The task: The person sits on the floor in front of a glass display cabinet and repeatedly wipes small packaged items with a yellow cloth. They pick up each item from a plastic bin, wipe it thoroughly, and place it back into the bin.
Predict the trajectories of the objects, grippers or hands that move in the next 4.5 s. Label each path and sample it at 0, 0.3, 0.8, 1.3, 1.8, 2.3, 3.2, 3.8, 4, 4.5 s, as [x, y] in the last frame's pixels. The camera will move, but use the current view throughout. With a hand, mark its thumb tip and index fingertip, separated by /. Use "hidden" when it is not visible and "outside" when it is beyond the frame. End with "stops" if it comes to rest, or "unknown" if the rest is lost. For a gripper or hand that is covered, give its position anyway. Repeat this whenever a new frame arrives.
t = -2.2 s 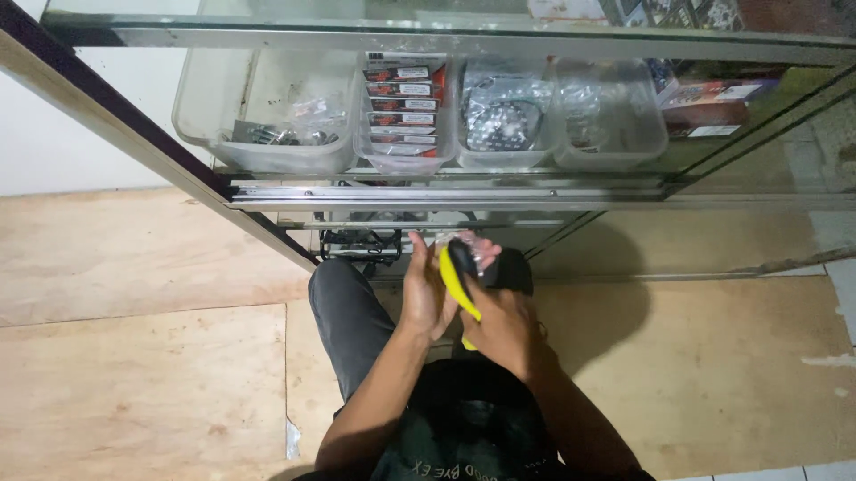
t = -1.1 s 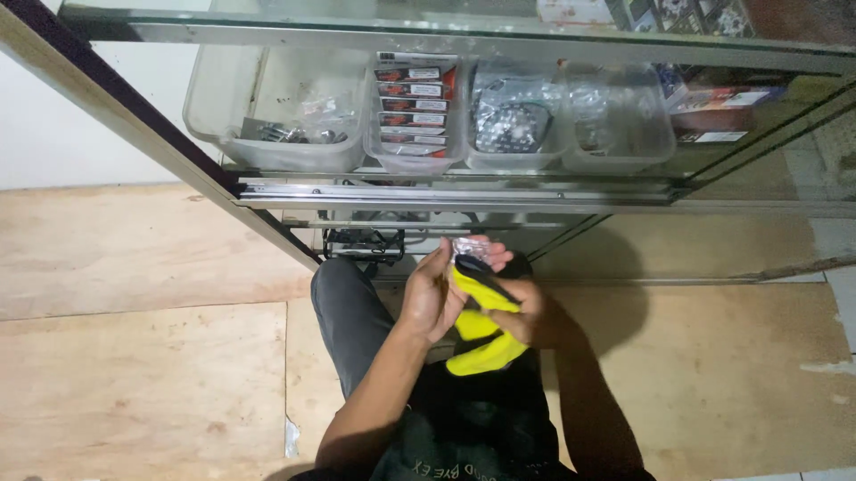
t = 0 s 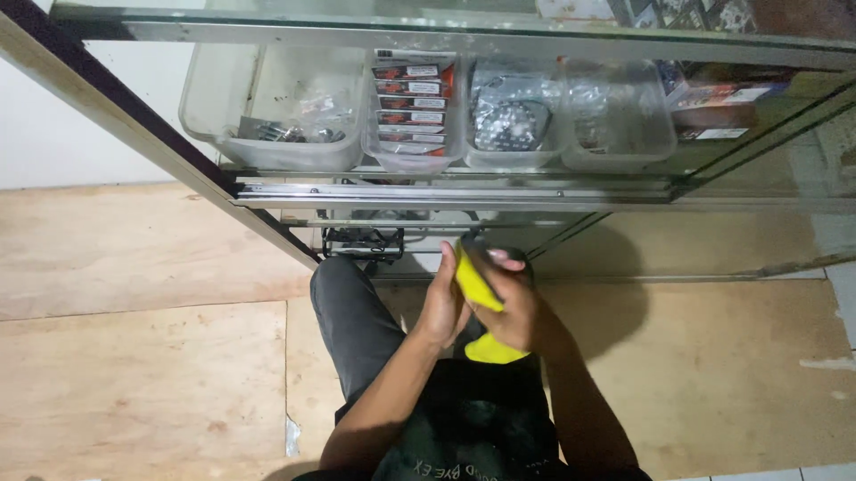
yellow and black cloth: [480, 291] [471, 281] [502, 281] [510, 306] [506, 275] [480, 278] [481, 272] [457, 286] [463, 280] [472, 273]
small clear packet of metal parts: [480, 249] [485, 249] [460, 252] [483, 269] [479, 250] [457, 245] [461, 262] [468, 254] [472, 253] [454, 268]
left hand: [439, 229]/[501, 249] [437, 234]/[479, 240] [467, 264]/[462, 226] [479, 272]/[501, 283] [464, 253]/[479, 225] [436, 235]/[470, 219] [423, 232]/[491, 232] [410, 229]/[476, 232] stops
right hand: [475, 311]/[466, 263] [472, 308]/[472, 252] [494, 281]/[493, 258] [501, 276]/[510, 267] [482, 264]/[497, 255] [478, 300]/[486, 266] [480, 302]/[478, 260] [463, 316]/[447, 274] [475, 308]/[464, 263] [481, 302]/[474, 257]

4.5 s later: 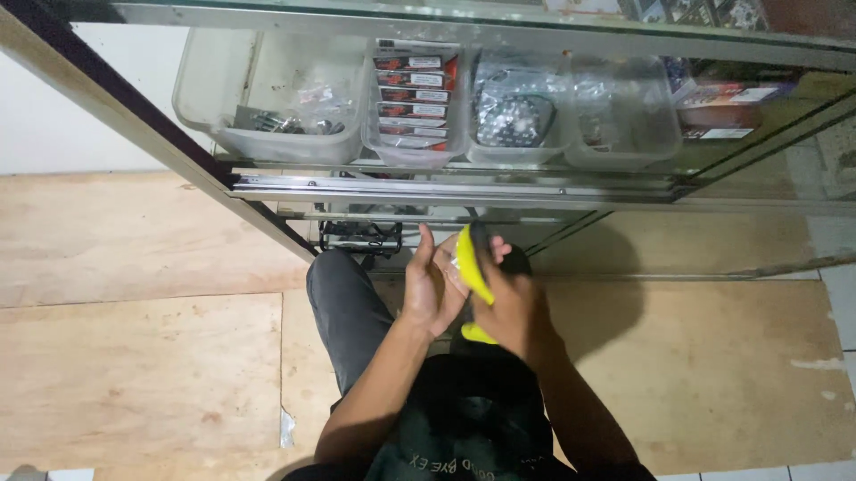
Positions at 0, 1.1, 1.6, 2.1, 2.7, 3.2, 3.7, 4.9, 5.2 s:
yellow and black cloth: [475, 271] [464, 294] [468, 297] [506, 324] [505, 316] [506, 285] [489, 278] [467, 287] [470, 312]
small clear packet of metal parts: [457, 266] [474, 254] [465, 246] [463, 248] [476, 274] [477, 251] [464, 250] [485, 262] [464, 256]
left hand: [415, 224]/[482, 230] [428, 226]/[488, 236] [412, 221]/[473, 222] [466, 256]/[459, 233] [484, 276]/[495, 236] [461, 252]/[484, 230] [438, 233]/[479, 223] [438, 235]/[489, 240] [423, 233]/[475, 238]
right hand: [483, 301]/[477, 256] [466, 315]/[456, 272] [471, 328]/[466, 284] [508, 281]/[504, 293] [493, 269]/[499, 269] [478, 270]/[498, 253] [492, 295]/[495, 262] [465, 313]/[453, 289] [467, 328]/[472, 322]

